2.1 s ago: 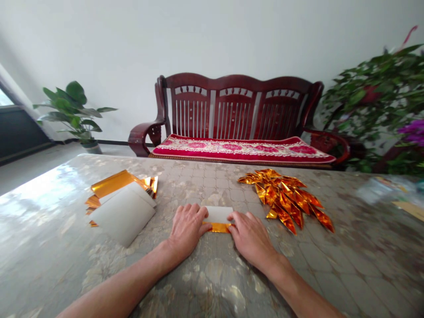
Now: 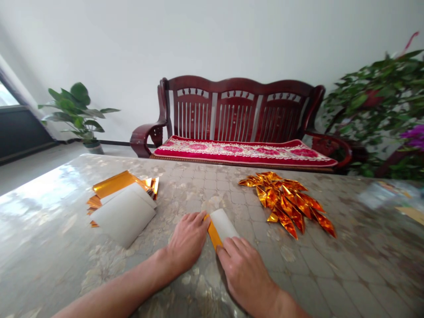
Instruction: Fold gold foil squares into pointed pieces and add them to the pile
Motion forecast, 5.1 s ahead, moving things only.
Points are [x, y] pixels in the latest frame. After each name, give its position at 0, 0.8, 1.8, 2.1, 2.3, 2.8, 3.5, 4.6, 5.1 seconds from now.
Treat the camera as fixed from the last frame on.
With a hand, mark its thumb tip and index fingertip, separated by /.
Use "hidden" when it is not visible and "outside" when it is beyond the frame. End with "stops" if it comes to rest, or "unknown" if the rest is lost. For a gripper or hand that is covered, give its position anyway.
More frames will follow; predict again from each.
left hand: [206, 229]/[212, 222] [203, 228]/[218, 221] [206, 242]/[216, 236] [211, 254]/[222, 239] [221, 268]/[222, 240] [209, 239]/[218, 237] [214, 265]/[209, 248] [209, 234]/[203, 240] [208, 235]/[203, 237]
right hand: [226, 257]/[221, 261] [229, 241]/[214, 232] [233, 231]/[229, 224] [234, 232]/[233, 228] [234, 225]/[231, 217] [242, 226]/[229, 218] [236, 235]/[222, 231] [234, 224]/[234, 232] [232, 227]/[232, 232]

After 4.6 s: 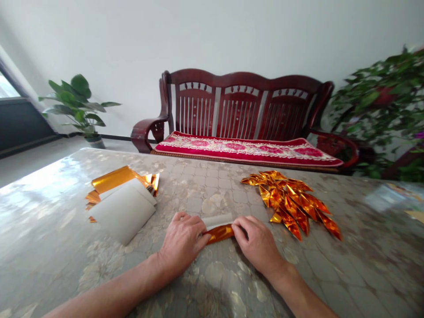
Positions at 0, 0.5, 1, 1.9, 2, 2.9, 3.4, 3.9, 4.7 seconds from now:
left hand: [209, 233]/[204, 239] [209, 234]/[203, 236] [206, 231]/[202, 235] [204, 232]/[203, 226] [204, 232]/[203, 227] [214, 243]/[219, 237] [210, 245]/[216, 241] [207, 248]/[214, 243] [199, 261]/[208, 238]
right hand: [236, 224]/[235, 232] [234, 227]/[233, 232] [233, 225]/[233, 229] [233, 225]/[234, 229] [232, 225]/[234, 229] [234, 225]/[237, 223] [234, 221]/[239, 228] [235, 238]/[225, 236] [225, 263]/[219, 230]

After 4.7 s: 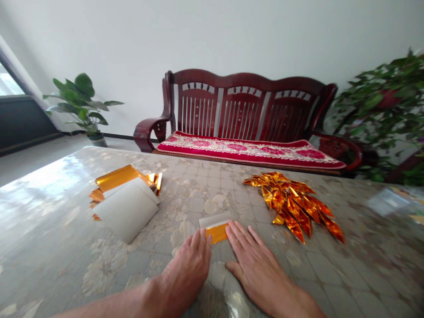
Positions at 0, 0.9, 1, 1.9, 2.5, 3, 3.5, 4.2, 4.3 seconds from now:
gold foil square with white backing: [217, 228] [227, 223] [226, 223] [228, 221] [225, 219] [223, 218] stops
left hand: [202, 261]/[211, 238] [213, 238]/[222, 232] [212, 238]/[223, 233] [210, 229]/[222, 233] [218, 227]/[216, 231] [207, 224]/[217, 228] [202, 224]/[216, 226] stops
right hand: [228, 264]/[222, 230] [240, 236]/[236, 219] [239, 235]/[234, 221] [233, 234]/[232, 242] [233, 230]/[231, 235] [224, 225]/[223, 229] [225, 222]/[226, 229] [226, 225]/[226, 230] [224, 227]/[224, 231]

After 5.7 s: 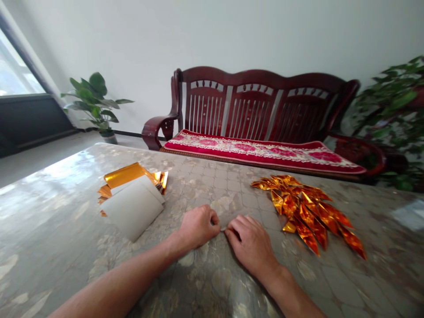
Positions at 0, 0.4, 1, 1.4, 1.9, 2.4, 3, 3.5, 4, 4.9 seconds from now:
gold foil square with white backing: [223, 229] [223, 228] [224, 229] [225, 230] [224, 229] [230, 226] [228, 229] [228, 229] [228, 230] [233, 224]
left hand: [214, 226]/[215, 226] [214, 226]/[215, 227] [214, 226]/[215, 226] [216, 226]/[216, 227] [215, 225]/[215, 228] [220, 226]/[216, 227] [220, 224]/[217, 226] [220, 226]/[216, 227] [219, 225]/[216, 222] [228, 242]/[233, 241]
right hand: [229, 228]/[231, 234] [231, 228]/[231, 233] [231, 228]/[231, 229] [232, 226]/[231, 229] [231, 226]/[230, 228] [231, 227]/[230, 228] [235, 227]/[232, 220] [236, 226]/[233, 218] [238, 226]/[234, 218] [240, 228]/[236, 225]

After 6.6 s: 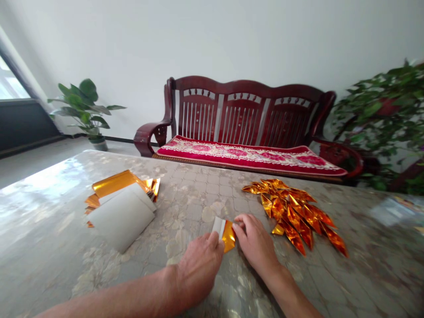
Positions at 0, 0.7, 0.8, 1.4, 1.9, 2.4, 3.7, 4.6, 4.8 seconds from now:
gold foil square with white backing: [225, 235] [230, 244] [230, 244] [230, 246] [232, 253] [228, 256] stops
right hand: [236, 224]/[235, 226] [237, 227]/[235, 225] [239, 228]/[237, 228] [235, 232]/[234, 228] [232, 232]/[232, 235] [233, 232]/[230, 226] [229, 233]/[226, 233] stops

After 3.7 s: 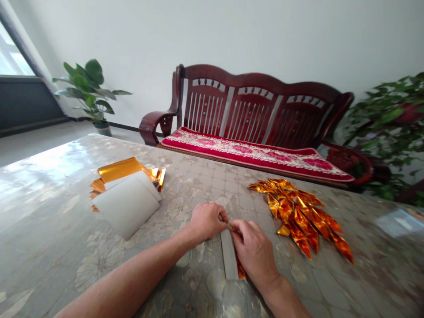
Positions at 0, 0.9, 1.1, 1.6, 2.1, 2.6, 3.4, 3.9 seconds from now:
left hand: [223, 223]/[226, 224] [223, 223]/[227, 223] [222, 223]/[227, 223] [222, 223]/[226, 224] [224, 223]/[227, 223] [222, 224]/[227, 222] [226, 234]/[235, 214] [226, 233]/[234, 224]
right hand: [235, 229]/[231, 229] [234, 229]/[231, 229] [234, 230]/[231, 231] [235, 230]/[231, 230] [233, 229]/[229, 228] [237, 232]/[229, 222] [239, 234]/[232, 218] [249, 241]/[245, 239]

